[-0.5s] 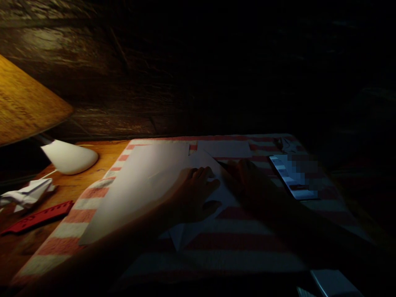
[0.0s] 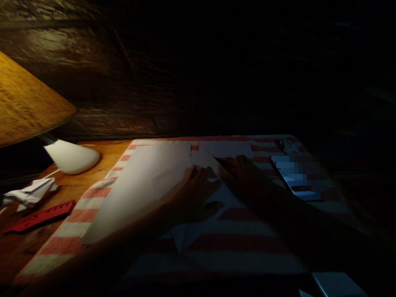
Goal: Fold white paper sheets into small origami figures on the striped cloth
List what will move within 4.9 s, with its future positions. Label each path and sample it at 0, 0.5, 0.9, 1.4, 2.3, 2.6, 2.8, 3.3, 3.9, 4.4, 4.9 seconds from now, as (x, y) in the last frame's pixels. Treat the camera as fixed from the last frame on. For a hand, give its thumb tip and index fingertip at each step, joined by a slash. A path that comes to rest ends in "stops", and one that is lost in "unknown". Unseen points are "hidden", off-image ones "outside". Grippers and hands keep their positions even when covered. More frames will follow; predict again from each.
red-handled knife: (227, 163) (225, 162) (223, 160) (222, 160) (220, 159) (219, 153) (224, 150) (255, 144) (244, 152) stops
small white paper strip: hidden hidden hidden hidden hidden hidden (217, 184) (217, 197) (204, 169) (215, 181) (217, 179)
left hand: (220, 205)/(220, 188) (220, 205)/(220, 187) (219, 205)/(220, 187) (221, 205)/(221, 186) (221, 205)/(221, 180) (221, 205)/(218, 176) (222, 205)/(218, 176) (203, 186)/(216, 178) (202, 158)/(201, 162) (210, 166)/(209, 171) (206, 170)/(209, 164)

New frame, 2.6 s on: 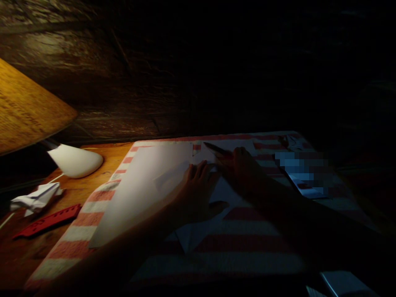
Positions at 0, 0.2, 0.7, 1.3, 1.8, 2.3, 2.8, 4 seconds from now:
red-handled knife: (222, 152) (227, 148) (258, 142) (247, 150) stops
small white paper strip: hidden (221, 183) (222, 197) (208, 169) (219, 181) (222, 179) (216, 172) (216, 173)
left hand: (226, 205)/(222, 176) (227, 205)/(222, 175) (207, 186)/(220, 178) (206, 158)/(205, 162) (214, 166)/(212, 171) (210, 170)/(213, 164) (216, 172)/(211, 165) (211, 165)/(209, 167)
right hand: (223, 163)/(230, 158) (230, 162)/(238, 156) (258, 142)/(255, 144) (247, 159)/(256, 153) (225, 170)/(230, 172) (234, 169)/(228, 169) (226, 173)/(228, 157) (223, 176)/(233, 179)

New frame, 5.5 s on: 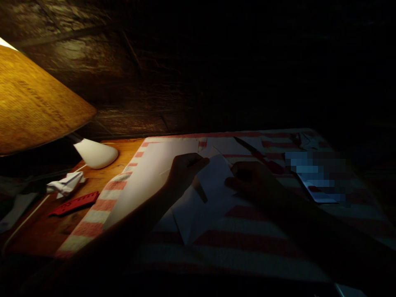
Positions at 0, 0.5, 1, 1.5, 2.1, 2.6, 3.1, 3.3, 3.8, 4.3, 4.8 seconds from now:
small white paper strip: (215, 176) (217, 173) (217, 173) (224, 189) (222, 169) (221, 177) (223, 170) (221, 166) stops
left hand: (209, 160)/(205, 169) (208, 158)/(201, 170) (208, 156)/(201, 170) (218, 169)/(209, 184) (217, 169)/(216, 175) (219, 173)/(215, 179) (217, 169)/(214, 171) (213, 165)/(211, 166) (214, 166)/(214, 163) (218, 171)/(215, 170) (215, 168)/(215, 164)
right hand: (227, 182)/(234, 184) (228, 179)/(238, 180) (228, 179)/(237, 181) (232, 167)/(239, 176) (228, 168)/(241, 175) (232, 167)/(231, 163) (234, 165)/(235, 163) (235, 164)/(238, 162) (235, 165)/(242, 163) (234, 168)/(237, 166) (236, 164)/(237, 159)

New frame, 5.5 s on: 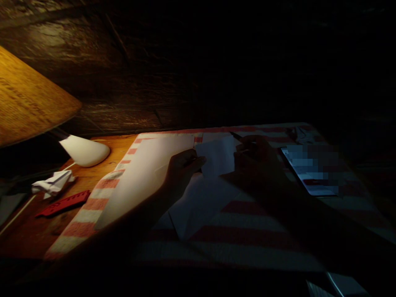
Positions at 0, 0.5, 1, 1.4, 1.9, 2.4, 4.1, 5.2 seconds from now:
small white paper strip: (216, 158) (214, 167) (221, 154) (224, 151) (250, 127) (237, 140) (91, 180) (88, 182)
creased square white paper sheet: (198, 194) (198, 194) (198, 194) (198, 194) (198, 194) (198, 194) (205, 186) (222, 160)
left hand: (208, 159)/(206, 160) (214, 166)/(209, 162) (199, 151)/(194, 152) (197, 152)/(192, 151) (189, 154)/(184, 147) (190, 162)/(185, 151) (88, 175)/(75, 171) (179, 147)/(171, 141)
right hand: (234, 155)/(241, 143) (229, 167)/(227, 153) (242, 154)/(242, 148) (247, 148)/(249, 143) (269, 134)/(274, 127) (246, 143)/(241, 141) (226, 175)/(229, 165) (250, 148)/(248, 150)

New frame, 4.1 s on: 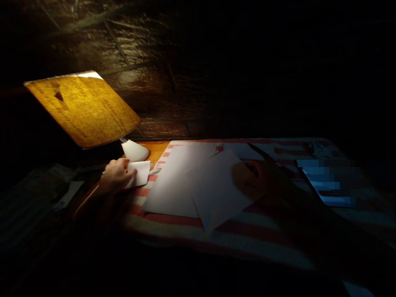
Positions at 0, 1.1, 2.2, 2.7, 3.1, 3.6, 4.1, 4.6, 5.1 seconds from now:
creased square white paper sheet: (224, 187) (242, 165) (243, 165) (243, 164) (242, 160) (243, 165) (247, 169) (245, 165) (233, 151)
left hand: (136, 169)/(129, 165) (207, 152)/(200, 147) (222, 160)/(225, 156) (224, 161)/(224, 159) (222, 159)/(224, 157) (224, 160)/(223, 159) (217, 153)/(218, 161) (227, 164)/(225, 158) (216, 153)/(214, 149)
right hand: (244, 179)/(246, 171) (266, 157)/(264, 158) (265, 161)/(262, 161) (265, 163)/(262, 158) (265, 162)/(262, 158) (268, 163)/(267, 159) (278, 158)/(272, 163) (265, 162)/(274, 150) (271, 156)/(277, 149)

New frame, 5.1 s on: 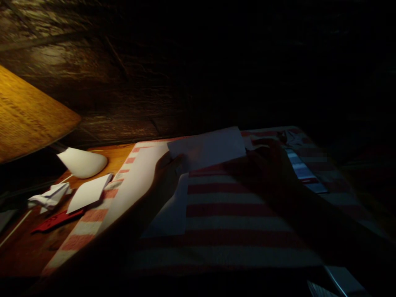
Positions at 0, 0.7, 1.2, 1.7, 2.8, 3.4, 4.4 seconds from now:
creased square white paper sheet: (208, 150) (209, 145) (215, 155) (216, 156) stops
left hand: (187, 154)/(185, 150) (185, 153)/(182, 151) (192, 157)/(190, 152) (194, 160)/(194, 156) (192, 156)/(191, 154) (192, 157)/(191, 156) (192, 157)/(191, 160)
right hand: (248, 151)/(254, 142) (247, 141)/(245, 145) unknown

